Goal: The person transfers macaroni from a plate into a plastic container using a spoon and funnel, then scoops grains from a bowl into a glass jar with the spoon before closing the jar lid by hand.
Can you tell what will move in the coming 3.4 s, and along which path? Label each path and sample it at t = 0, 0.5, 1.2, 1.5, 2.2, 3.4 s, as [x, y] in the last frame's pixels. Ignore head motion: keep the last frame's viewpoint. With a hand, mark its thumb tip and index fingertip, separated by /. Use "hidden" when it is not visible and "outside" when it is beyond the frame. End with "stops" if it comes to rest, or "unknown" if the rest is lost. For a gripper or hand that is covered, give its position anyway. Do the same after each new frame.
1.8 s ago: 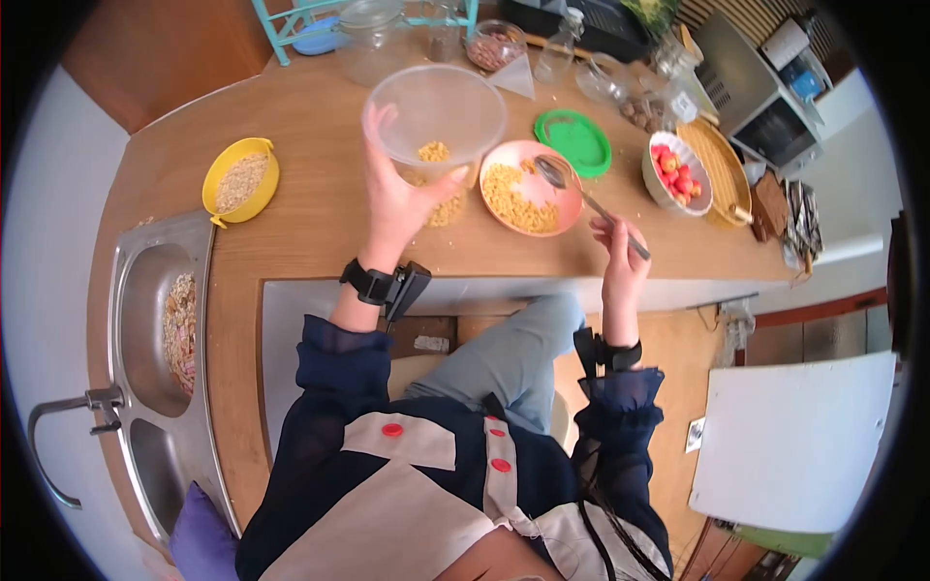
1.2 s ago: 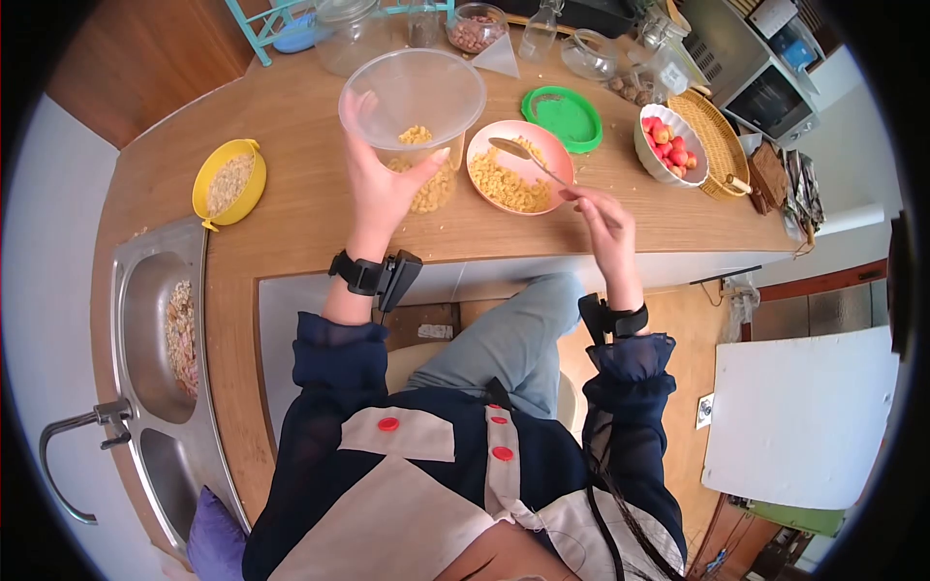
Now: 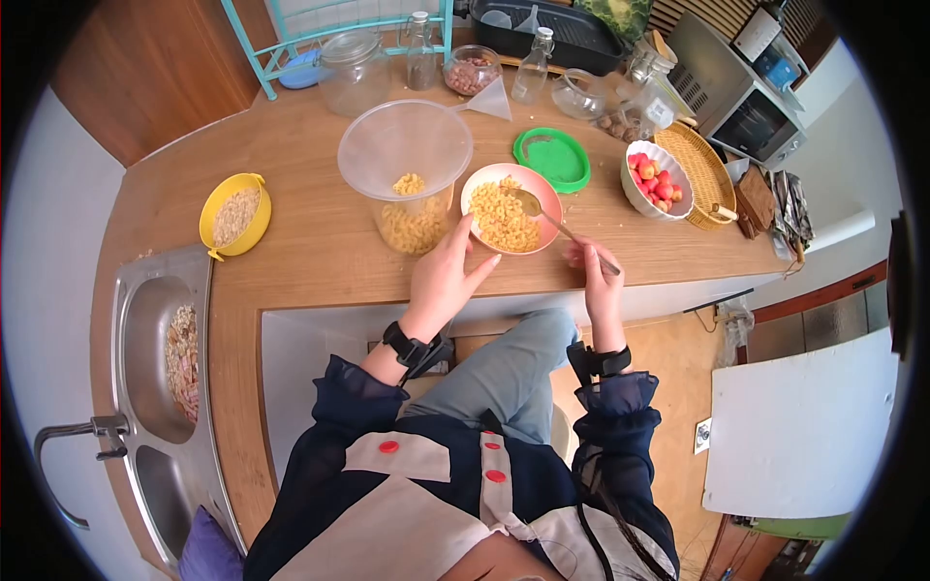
metal spoon: [559, 227] [559, 237] [558, 229] [563, 222] [579, 216] [506, 126]
left hand: [490, 258]/[470, 223] [494, 250]/[470, 220] [493, 256]/[469, 226] [458, 274]/[415, 252] [438, 227]/[370, 172] [449, 236]/[378, 176]
right hand: [589, 246]/[575, 240] [595, 237]/[577, 236] [597, 232]/[579, 230] [610, 231]/[591, 228] [626, 225]/[609, 223] [579, 122]/[546, 123]

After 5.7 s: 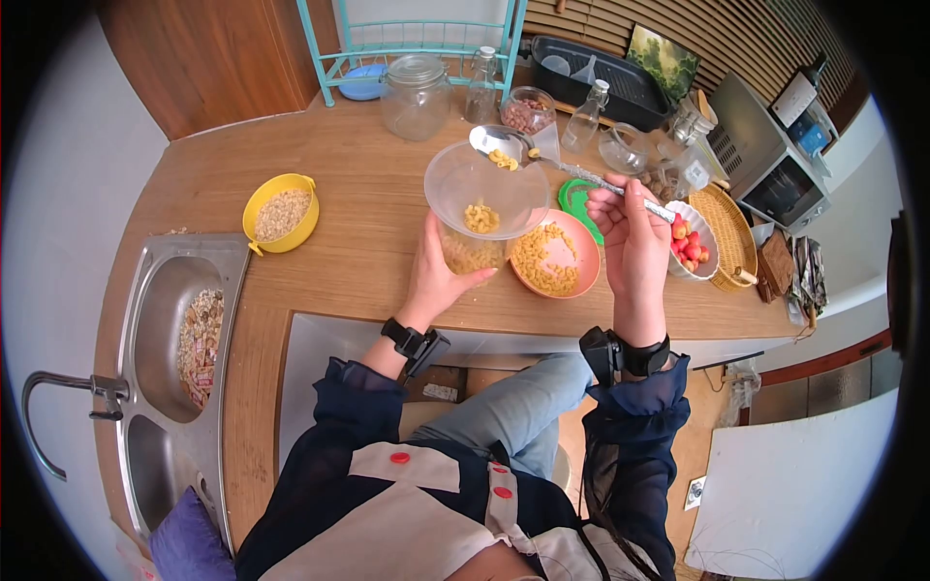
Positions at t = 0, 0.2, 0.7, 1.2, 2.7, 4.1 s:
metal spoon: hidden [566, 170] [598, 189] [598, 272] stops
large translucent plastic funnel: [485, 193] [485, 193] [487, 194] [492, 195] [498, 174] [503, 178]

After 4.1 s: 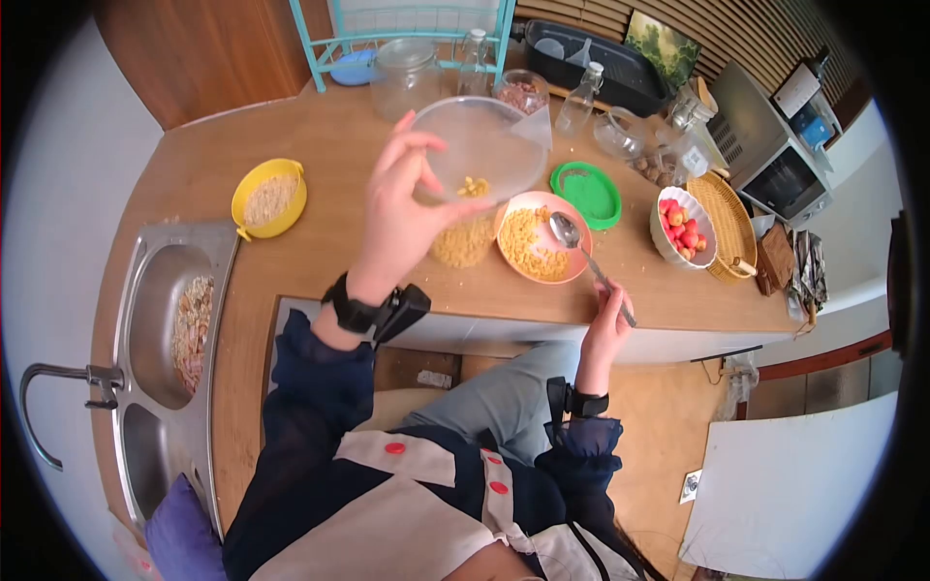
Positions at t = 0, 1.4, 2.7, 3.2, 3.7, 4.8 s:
metal spoon: [590, 263] [590, 264] [591, 264] [590, 263] [590, 263] [549, 256]
large translucent plastic funnel: [478, 154] [481, 154] [473, 159] [473, 160] [468, 164] [466, 170]
left hand: [478, 193]/[427, 184] [484, 211]/[435, 200] [478, 218]/[434, 210] [473, 211]/[429, 204] [469, 206]/[431, 199] [517, 265]/[518, 256]
right hand: [620, 292]/[608, 281] [619, 294]/[605, 283] [618, 298]/[608, 288] [617, 300]/[606, 290] [616, 293]/[606, 281] [570, 289]/[566, 274]

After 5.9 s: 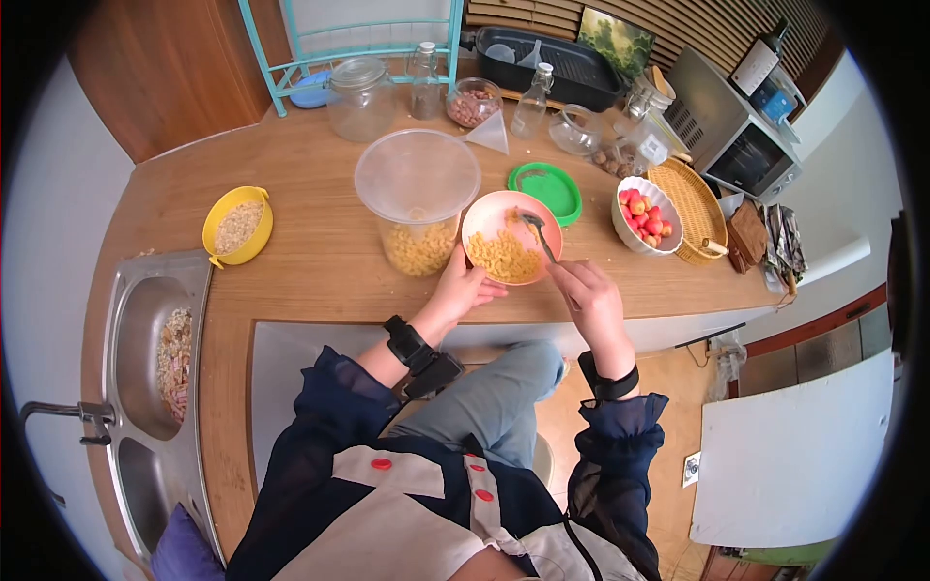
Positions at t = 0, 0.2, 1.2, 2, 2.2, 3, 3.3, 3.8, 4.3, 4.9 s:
metal spoon: [548, 250] [560, 278] [562, 270] [584, 244] [583, 188] [526, 168] [501, 161] [493, 181] [534, 273] [529, 272]
left hand: [486, 263]/[482, 247] [485, 262]/[481, 245] [479, 268]/[480, 255] [386, 257]/[364, 241] [385, 253]/[350, 231] [388, 256]/[356, 232] unknown
right hand: [565, 286]/[558, 268] [578, 302]/[573, 291] [606, 287]/[588, 280] [631, 255]/[612, 251] [644, 202]/[622, 193] unknown

